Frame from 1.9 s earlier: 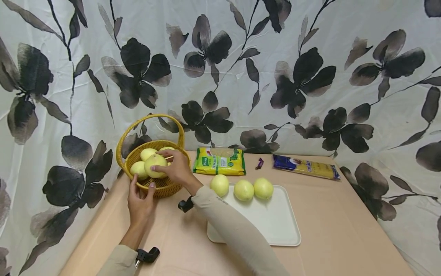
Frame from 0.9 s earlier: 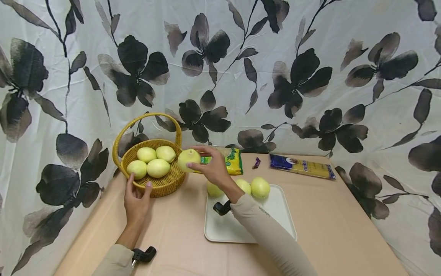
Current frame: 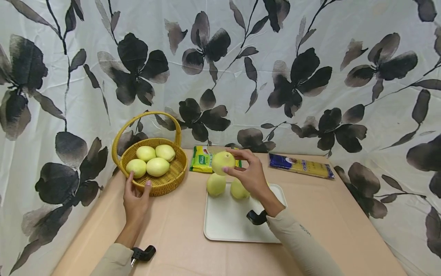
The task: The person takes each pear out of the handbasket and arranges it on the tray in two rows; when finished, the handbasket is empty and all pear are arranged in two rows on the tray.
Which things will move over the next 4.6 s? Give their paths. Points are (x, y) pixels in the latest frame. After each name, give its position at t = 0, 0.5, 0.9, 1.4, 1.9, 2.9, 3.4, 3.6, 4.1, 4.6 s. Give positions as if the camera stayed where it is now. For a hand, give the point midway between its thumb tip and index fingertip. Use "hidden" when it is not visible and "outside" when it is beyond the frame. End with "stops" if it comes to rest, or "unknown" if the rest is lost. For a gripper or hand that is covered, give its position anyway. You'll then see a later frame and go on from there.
pale yellow-green pear: (223, 163) (245, 165) (264, 167) (280, 174) (280, 185) (278, 189) (278, 193) (278, 191) (277, 187) (278, 187)
right hand: (223, 160) (247, 163) (268, 164) (283, 171) (281, 181) (281, 182) (279, 190) (279, 190) (279, 188) (279, 179)

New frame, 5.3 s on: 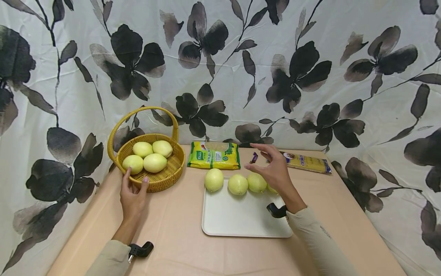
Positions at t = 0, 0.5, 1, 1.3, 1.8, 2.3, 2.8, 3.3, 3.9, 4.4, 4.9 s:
right hand: (248, 156) (220, 149) (192, 146) (176, 147) (156, 151) (148, 154) (148, 160) (148, 166) (147, 166) (147, 161) (150, 155)

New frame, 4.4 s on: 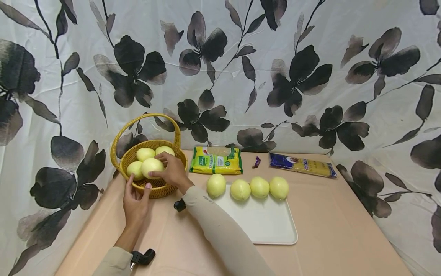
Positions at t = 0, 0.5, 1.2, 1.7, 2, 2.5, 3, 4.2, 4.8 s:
pale yellow-green pear: (152, 169) (154, 164) (167, 165) (184, 176) (196, 186) (209, 202) (215, 208) (210, 210) (210, 210)
right hand: (148, 166) (152, 160) (166, 163) (184, 175) (196, 186) (210, 202) (216, 207) (219, 199) (195, 182)

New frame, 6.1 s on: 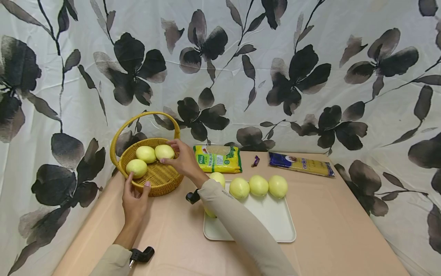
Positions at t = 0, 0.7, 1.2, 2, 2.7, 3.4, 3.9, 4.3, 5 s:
pale yellow-green pear: (165, 153) (164, 153) (163, 153) (161, 155) (161, 160) (160, 166) (158, 166) (156, 162) (160, 160)
right hand: (161, 152) (160, 153) (157, 153) (157, 156) (155, 160) (153, 166) (152, 164) (150, 161) (153, 160)

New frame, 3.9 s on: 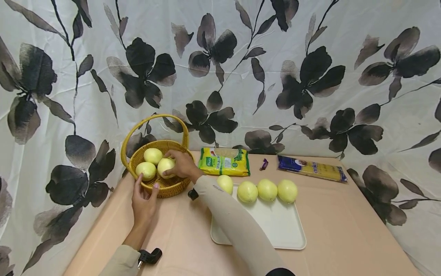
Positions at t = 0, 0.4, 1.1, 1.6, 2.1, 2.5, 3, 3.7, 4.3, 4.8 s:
pale yellow-green pear: (166, 168) (165, 164) (168, 163) (175, 165) (186, 170) (198, 175) (223, 183) (244, 200) (245, 209) (244, 214)
right hand: (161, 166) (158, 163) (162, 162) (170, 166) (182, 170) (195, 176) (221, 183) (243, 200) (242, 210) (240, 213)

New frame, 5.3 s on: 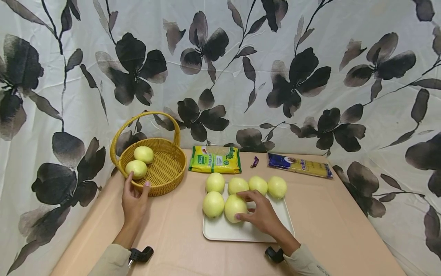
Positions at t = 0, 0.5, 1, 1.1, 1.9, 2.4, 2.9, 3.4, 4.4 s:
right hand: (235, 207) (234, 196) (212, 181) (208, 180) (163, 167) (145, 158) (139, 157) (134, 161) (135, 166)

